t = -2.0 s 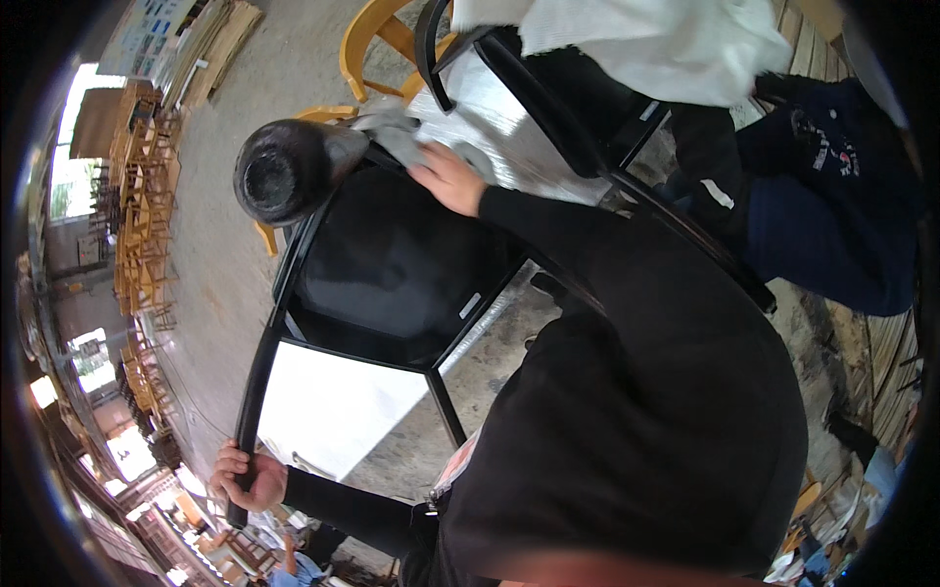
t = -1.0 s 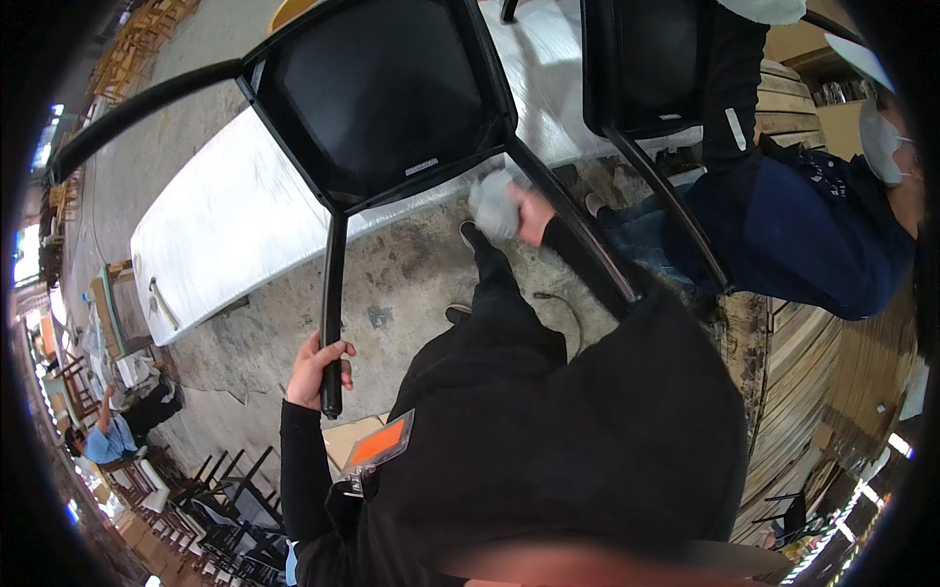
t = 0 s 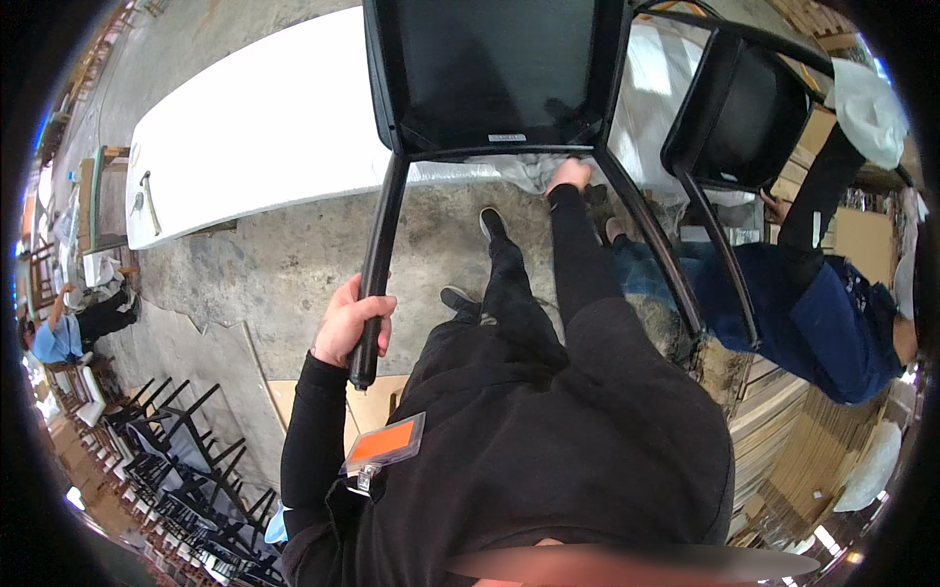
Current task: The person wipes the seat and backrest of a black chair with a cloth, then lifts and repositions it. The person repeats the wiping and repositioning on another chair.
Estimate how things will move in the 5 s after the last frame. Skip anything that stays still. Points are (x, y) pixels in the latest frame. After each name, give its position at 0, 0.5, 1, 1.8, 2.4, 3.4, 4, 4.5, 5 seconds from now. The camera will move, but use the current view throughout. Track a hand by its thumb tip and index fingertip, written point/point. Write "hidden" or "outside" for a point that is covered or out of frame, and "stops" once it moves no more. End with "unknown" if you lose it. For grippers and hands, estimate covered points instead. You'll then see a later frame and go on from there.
grey cloth: (532, 173) (474, 192) (454, 133) (372, 192) (414, 87) outside (444, 103) (464, 104) (537, 90)
black wooden chair: (499, 70) (500, 60) (490, 59) (455, 31) (499, 40) (497, 51) (496, 41) stops
left hand: (391, 300)/(384, 286) (391, 299)/(387, 281) (397, 297)/(386, 287) (389, 294)/(392, 288) (376, 307)/(388, 279) stops
right hand: (560, 156)/(561, 157) (495, 156)/(505, 157) (456, 152)/(458, 132) (356, 154)/(364, 144) (429, 99)/(421, 84) (471, 23)/(463, 10) (459, 88)/(448, 77) (501, 108)/(487, 91) (545, 78)/(567, 83)

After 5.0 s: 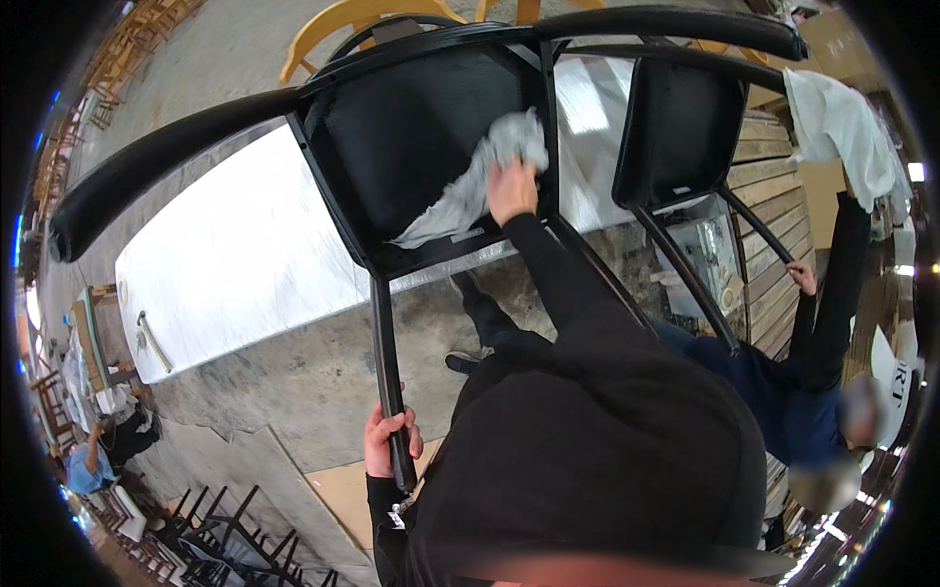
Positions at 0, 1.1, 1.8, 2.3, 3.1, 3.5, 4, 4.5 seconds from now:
grey cloth: (482, 176) (415, 212) (444, 56) (326, 35) outside (299, 139) (329, 63) (498, 40)
black wooden chair: (429, 150) (431, 153) (429, 23) outside (338, 25) (305, 59) (357, 45) (380, 39)
left hand: (399, 418)/(401, 386) (394, 398)/(405, 384) (118, 195)/(111, 143) (209, 138)/(194, 136) (145, 162)/(169, 186) (124, 157)/(155, 181) (139, 156)/(159, 186) (123, 161)/(159, 174)
right hand: (486, 163)/(507, 158) (421, 176)/(434, 157) (437, 42)/(461, 41) (306, 5)/outside (444, 10)/(442, 8) (317, 124)/(319, 122) (348, 52)/(345, 48) (488, 44)/(490, 35)

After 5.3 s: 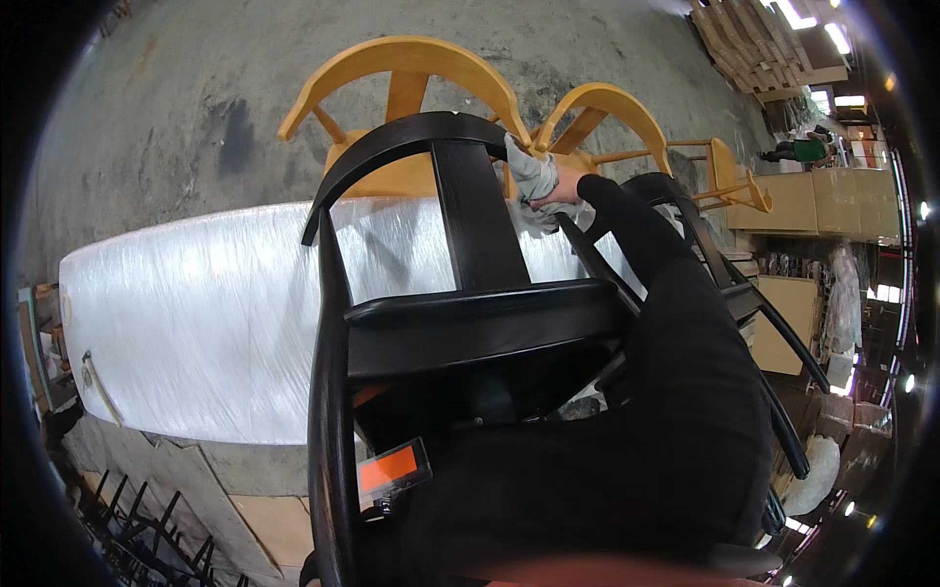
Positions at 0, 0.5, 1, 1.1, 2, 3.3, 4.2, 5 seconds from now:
grey cloth: (532, 179) (554, 214) (566, 233) (560, 219) (315, 216) (390, 102) (356, 237) (368, 430)
black wooden chair: (482, 340) (475, 339) (477, 334) (470, 332) (414, 353) (437, 346) (446, 348) (459, 343)
left hand: outside outside outside outside outside outside (322, 560)/(313, 562) (369, 550)/(384, 549)
right hand: (531, 210)/(526, 172) (558, 227)/(561, 191) (553, 234)/(558, 217) (565, 215)/(568, 198) (353, 199)/(326, 176) (407, 105)/(424, 109) (384, 256)/(395, 217) (379, 444)/(379, 418)

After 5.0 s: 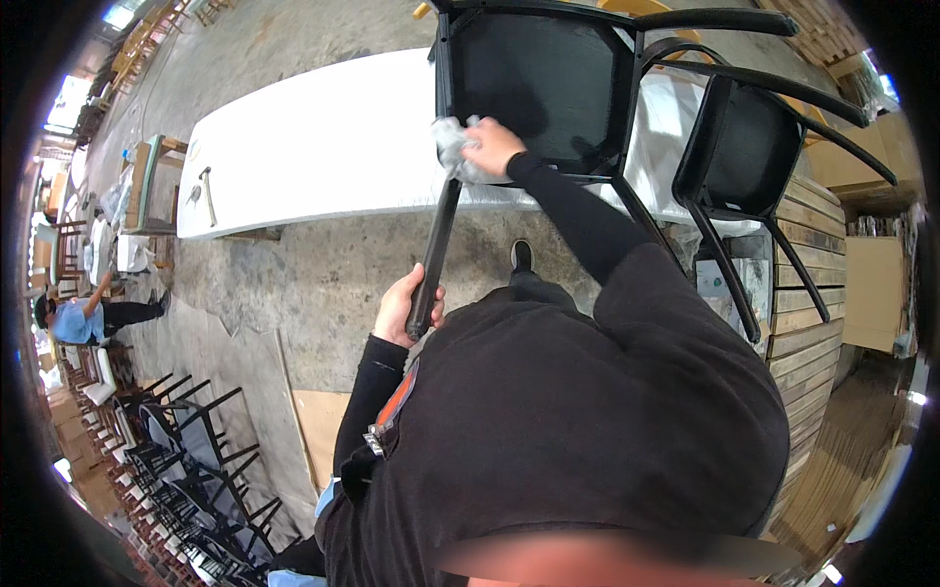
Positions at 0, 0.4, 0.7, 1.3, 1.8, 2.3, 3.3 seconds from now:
grey cloth: (455, 148) (407, 258) (422, 205) (635, 235) (604, 190) (362, 152) (400, 235)
left hand: (415, 266)/(432, 278) (385, 269)/(411, 268) (399, 277)/(407, 273) (429, 291)/(415, 267) (437, 283)/(422, 265) (435, 350)/(431, 344) (335, 428)/(343, 433)
right hand: (462, 158)/(467, 147) (423, 269)/(414, 245) (425, 215)/(426, 203) (641, 259)/(633, 236) (605, 192)/(600, 167) (358, 118)/(347, 118) (389, 239)/(391, 210)

